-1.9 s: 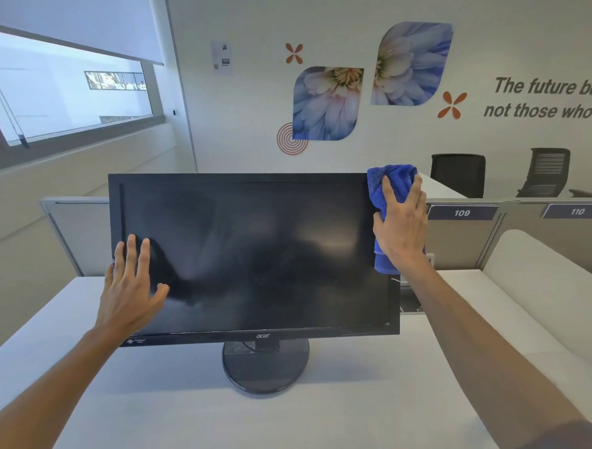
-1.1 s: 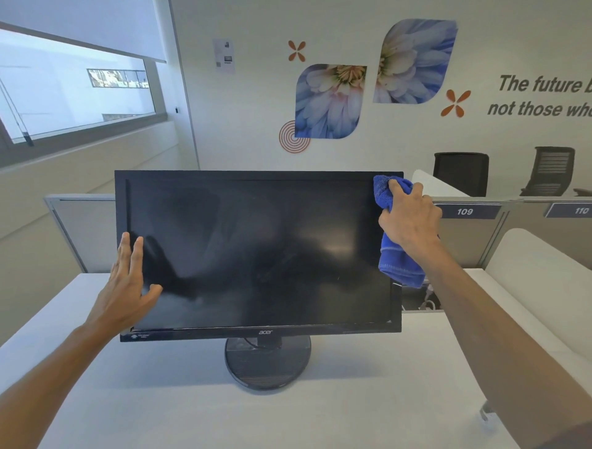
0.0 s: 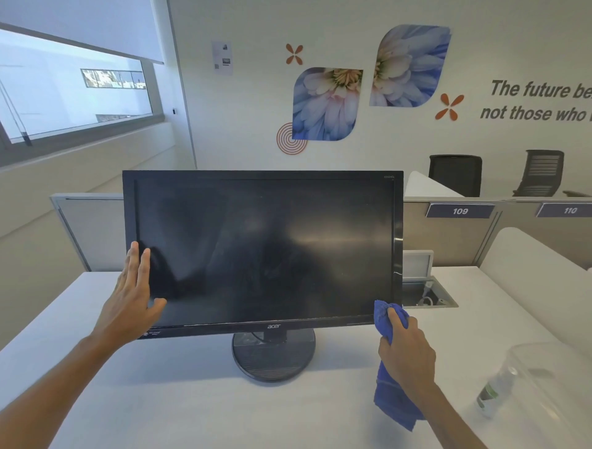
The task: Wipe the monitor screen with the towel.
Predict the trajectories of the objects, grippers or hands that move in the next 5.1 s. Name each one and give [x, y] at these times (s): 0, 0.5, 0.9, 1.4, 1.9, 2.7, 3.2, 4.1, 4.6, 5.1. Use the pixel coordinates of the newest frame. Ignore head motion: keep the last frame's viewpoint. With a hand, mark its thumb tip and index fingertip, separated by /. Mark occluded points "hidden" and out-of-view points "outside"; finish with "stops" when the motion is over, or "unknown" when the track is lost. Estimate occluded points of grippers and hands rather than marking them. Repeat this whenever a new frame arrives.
blue microfiber towel: [396, 365] [359, 367] [311, 369] [248, 372] [202, 373] [168, 369] [169, 369] [168, 383] [178, 357] [170, 370]
left hand: [162, 300]/[146, 250] [153, 324]/[143, 273] [151, 326]/[141, 278] [137, 335]/[137, 286] [133, 353]/[133, 300] [121, 353]/[131, 300] [121, 353]/[128, 301] [123, 352]/[125, 301] stops
right hand: [383, 334]/[394, 310] [343, 331]/[349, 309] [293, 335]/[299, 309] [229, 339]/[235, 315] [178, 341]/[186, 319] [162, 324]/[157, 308] [147, 331]/[150, 302] [135, 345]/[140, 321] [151, 319]/[147, 308] [140, 343]/[141, 316]

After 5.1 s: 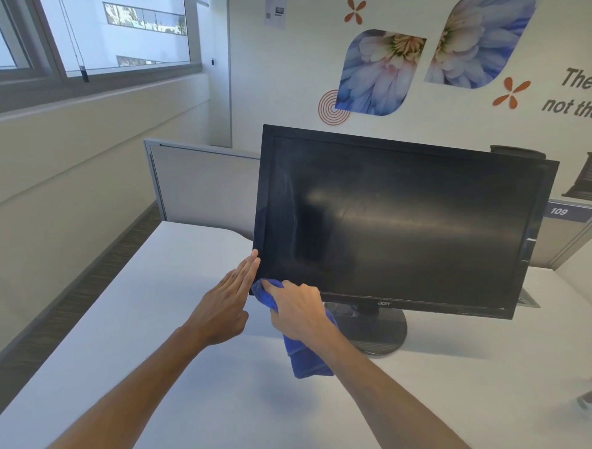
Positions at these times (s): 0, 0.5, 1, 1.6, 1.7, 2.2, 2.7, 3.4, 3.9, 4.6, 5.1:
blue microfiber towel: [298, 331] [312, 340] [365, 348] [413, 353] [425, 354] [468, 361] [520, 371] [551, 376] [541, 371] [564, 373] [535, 363]
left hand: [242, 306]/[254, 257] [242, 313]/[254, 263] [249, 314]/[257, 262] [258, 316]/[259, 263] [260, 317]/[259, 263] [269, 316]/[263, 264] stops
right hand: [269, 301]/[264, 275] [279, 305]/[274, 277] [337, 305]/[326, 281] [383, 311]/[372, 287] [393, 312]/[382, 288] [438, 315]/[427, 290] [484, 318]/[474, 292] [512, 321]/[507, 294] [502, 330]/[503, 297] [512, 326]/[506, 298] [517, 320]/[522, 298]

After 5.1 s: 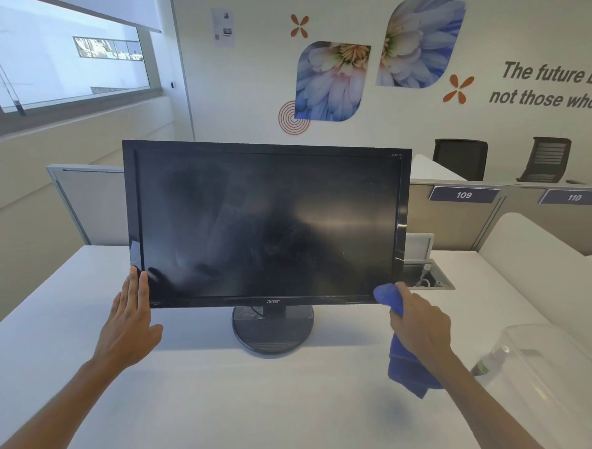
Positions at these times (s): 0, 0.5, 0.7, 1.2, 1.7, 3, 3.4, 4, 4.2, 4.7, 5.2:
blue microfiber towel: [409, 343] [411, 339] [408, 346] [400, 359] [393, 359] [421, 352] [406, 356] [367, 355] [342, 354] [406, 348] [358, 352]
right hand: [392, 302]/[399, 281] [392, 325]/[395, 294] [388, 315]/[395, 284] [380, 317]/[393, 288] [379, 314]/[392, 289] [392, 314]/[392, 294] [381, 311]/[392, 288] [344, 309]/[353, 286] [319, 309]/[328, 284] [385, 307]/[392, 286] [338, 309]/[343, 295]

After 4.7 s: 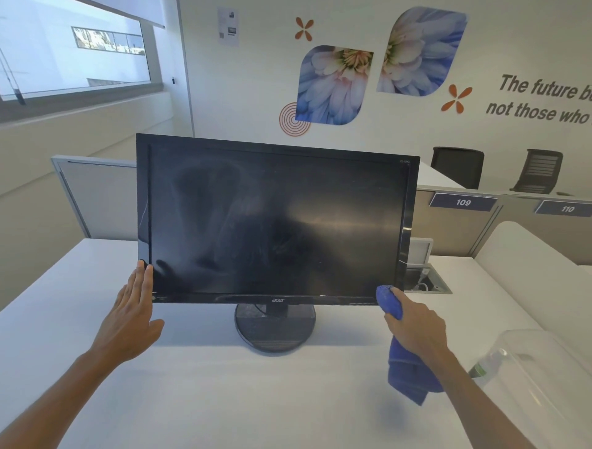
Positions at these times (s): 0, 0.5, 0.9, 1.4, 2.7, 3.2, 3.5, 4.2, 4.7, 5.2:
blue microfiber towel: [408, 349] [360, 352] [296, 349] [205, 346] [191, 323] [186, 338] [186, 340] [204, 336] [160, 351] [192, 263]
left hand: [159, 322]/[146, 268] [162, 321]/[148, 268] [151, 321]/[145, 267] [140, 319]/[137, 265] [134, 322]/[131, 262] [140, 322]/[134, 265] [142, 324]/[136, 265] [135, 323]/[132, 263] [137, 324]/[135, 263] [129, 323]/[130, 262]
right hand: [388, 308]/[395, 288] [342, 309]/[347, 295] [276, 308]/[284, 286] [176, 312]/[182, 288] [159, 293]/[165, 270] [147, 317]/[150, 281] [143, 316]/[150, 286] [174, 302]/[179, 286] [135, 308]/[144, 295] [180, 263]/[173, 234]

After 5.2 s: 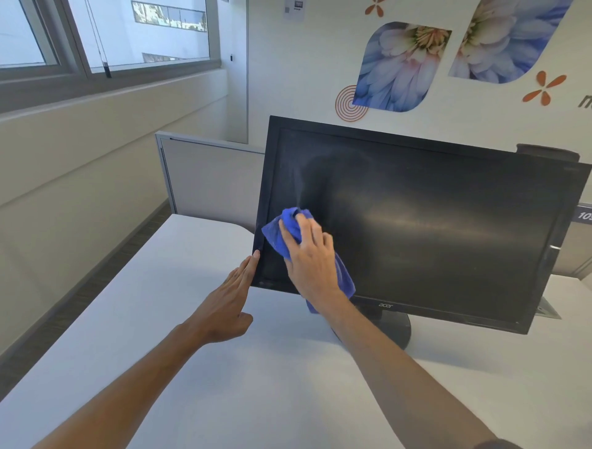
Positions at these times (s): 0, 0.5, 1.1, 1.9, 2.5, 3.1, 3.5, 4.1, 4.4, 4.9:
blue microfiber towel: [305, 256] [293, 245] [290, 197] [294, 297] [304, 159] [396, 179] [481, 196] [563, 214] [547, 261] [517, 340]
left hand: [247, 311]/[255, 250] [245, 308]/[250, 249] [240, 314]/[246, 259] [241, 283]/[242, 247] [259, 274]/[262, 226] [260, 277]/[263, 229] [258, 282]/[263, 229] stops
right hand: [291, 255]/[289, 225] [292, 237]/[284, 210] [270, 193]/[266, 167] [278, 312]/[267, 282] [289, 152]/[280, 121] [388, 173]/[383, 140] [472, 189]/[475, 157] [560, 199]/[581, 167] [544, 253]/[560, 223] [507, 340]/[527, 309]

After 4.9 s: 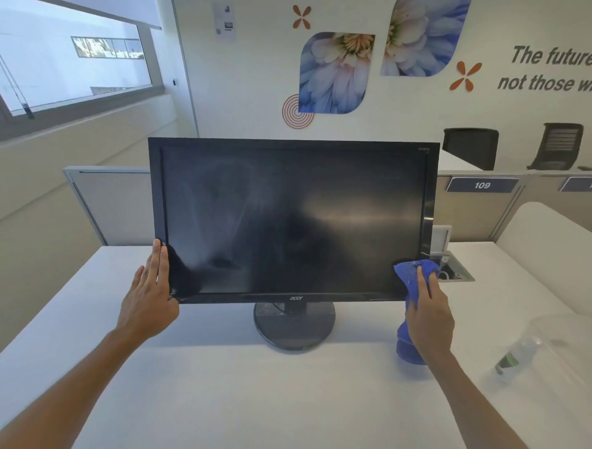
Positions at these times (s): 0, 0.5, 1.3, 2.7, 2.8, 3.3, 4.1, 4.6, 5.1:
blue microfiber towel: [417, 308] [398, 328] [231, 337] [201, 330] [214, 331] [269, 190] [277, 279] [201, 165] [209, 237]
left hand: [171, 301]/[165, 247] [171, 311]/[163, 257] [155, 316]/[159, 265] [161, 316]/[158, 265] [155, 317]/[157, 265] [155, 316]/[157, 264] [152, 316]/[158, 265] [152, 315]/[157, 265] [154, 326]/[150, 272]
right hand: [410, 310]/[422, 278] [398, 309]/[422, 294] [205, 346]/[220, 306] [163, 306]/[175, 292] [174, 306]/[185, 296] [250, 187]/[247, 158] [260, 296]/[237, 277] [188, 164]/[167, 139] [187, 254]/[172, 231]

